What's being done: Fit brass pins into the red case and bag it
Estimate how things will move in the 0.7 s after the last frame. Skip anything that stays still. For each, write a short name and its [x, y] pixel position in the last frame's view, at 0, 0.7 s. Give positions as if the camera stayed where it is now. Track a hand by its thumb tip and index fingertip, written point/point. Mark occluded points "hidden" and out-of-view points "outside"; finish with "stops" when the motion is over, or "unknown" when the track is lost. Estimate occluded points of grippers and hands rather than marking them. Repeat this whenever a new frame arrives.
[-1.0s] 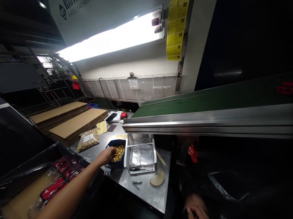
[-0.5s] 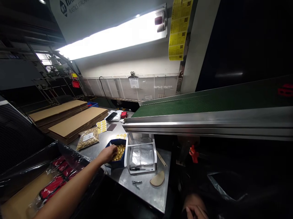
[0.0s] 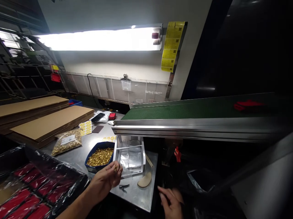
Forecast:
small bunch of brass pins: [116, 168] [138, 194]
left hand: [117, 167]/[117, 172] [139, 194]/[138, 204]
right hand: [158, 192]/[156, 185] [139, 198]/[138, 198]

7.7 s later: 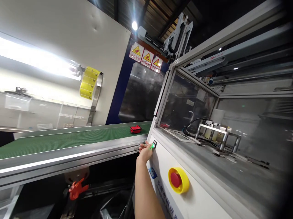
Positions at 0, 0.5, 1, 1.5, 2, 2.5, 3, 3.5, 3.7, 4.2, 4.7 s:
red and black plastic case: [136, 130] [133, 128] [94, 168] hidden hidden hidden hidden hidden hidden hidden hidden
right hand: [150, 143]/[144, 142] [132, 126]/[137, 125] unknown

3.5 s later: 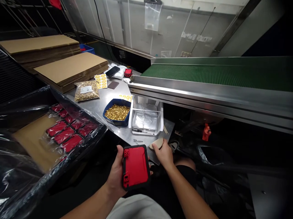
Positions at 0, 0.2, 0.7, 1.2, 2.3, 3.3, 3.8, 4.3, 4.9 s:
red and black plastic case: [136, 167] [136, 169] [139, 169] [140, 181] [136, 173] [117, 172] [121, 175] [121, 178] [125, 181]
metal nail clipper: [138, 141] [138, 141] [138, 141] [138, 141] [138, 141] [138, 140] [128, 156] [124, 166] [126, 164]
left hand: [122, 147]/[145, 152] [122, 153]/[145, 153] [141, 204]/[147, 152] outside/[148, 160] [128, 146]/[136, 152] [99, 151]/[120, 145] [105, 149]/[125, 146] [108, 150]/[128, 147] [113, 151]/[131, 150]
right hand: [155, 144]/[162, 138] [154, 143]/[158, 138] [143, 182]/[148, 155] [157, 167]/[151, 164] [143, 193]/[160, 155] [138, 143]/[139, 141] [131, 162]/[129, 160] [124, 169]/[124, 172] [129, 170]/[128, 169]

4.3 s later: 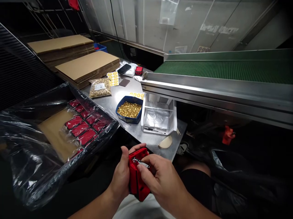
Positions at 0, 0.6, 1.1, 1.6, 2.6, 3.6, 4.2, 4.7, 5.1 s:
red and black plastic case: [138, 175] [141, 177] [142, 182] [145, 185] [145, 183] [161, 180] [162, 177] [165, 174] [167, 166]
metal nail clipper: [141, 162] [143, 161] [142, 162] [144, 163] [162, 155] [170, 154] [171, 149] [174, 145] [185, 147]
small clear plastic bag: hidden hidden hidden hidden hidden [146, 150] [151, 157] [149, 152] [149, 153]
left hand: [124, 145]/[142, 144] [128, 146]/[145, 147] [132, 148]/[148, 151] [137, 149]/[152, 152] [136, 148]/[154, 152] [150, 174]/[158, 169] [156, 183]/[155, 163] [164, 189]/[158, 166] [161, 182]/[152, 161]
right hand: [141, 166]/[140, 169] [146, 167]/[144, 166] [146, 167]/[143, 166] [148, 170]/[146, 164] [162, 162]/[159, 156] [175, 158]/[166, 158] [176, 148]/[166, 153] [181, 144]/[171, 152] [192, 150]/[180, 150]

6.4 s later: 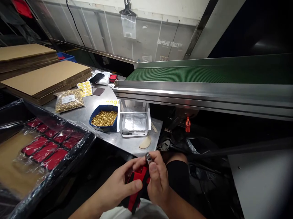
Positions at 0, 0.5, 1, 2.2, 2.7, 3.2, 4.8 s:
red and black plastic case: [137, 186] [134, 173] [124, 185] [118, 204] [118, 206] [115, 199] [105, 218]
metal nail clipper: [149, 160] [174, 168] [146, 151] stops
small clear plastic bag: hidden hidden hidden hidden hidden [136, 177] [174, 149]
left hand: [141, 178]/[143, 158] [139, 178]/[133, 152] [111, 180]/[129, 156] [117, 175]/[118, 183] [117, 171]/[134, 179] [107, 165]/[129, 166] [99, 165]/[119, 173]
right hand: [154, 163]/[144, 160] [176, 173]/[162, 164] [146, 155]/[146, 150] [145, 155]/[145, 150] [143, 155]/[144, 150] [144, 154]/[145, 148] [175, 151]/[173, 152]

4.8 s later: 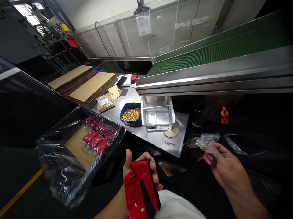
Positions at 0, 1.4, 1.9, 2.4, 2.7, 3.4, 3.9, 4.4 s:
red and black plastic case: [141, 190] hidden hidden [160, 175] [159, 185] [151, 190] [151, 192] [156, 174]
small clear plastic bag: [207, 142] [211, 150] [178, 159] [170, 159] [168, 151] [157, 165] [159, 171] [155, 174]
right hand: [209, 144]/[207, 145] [198, 153]/[204, 155] [179, 155]/[178, 158] [171, 151]/[173, 151] [168, 147]/[171, 149] [165, 174]/[166, 176] [161, 194]/[159, 191] [163, 176]/[161, 178]

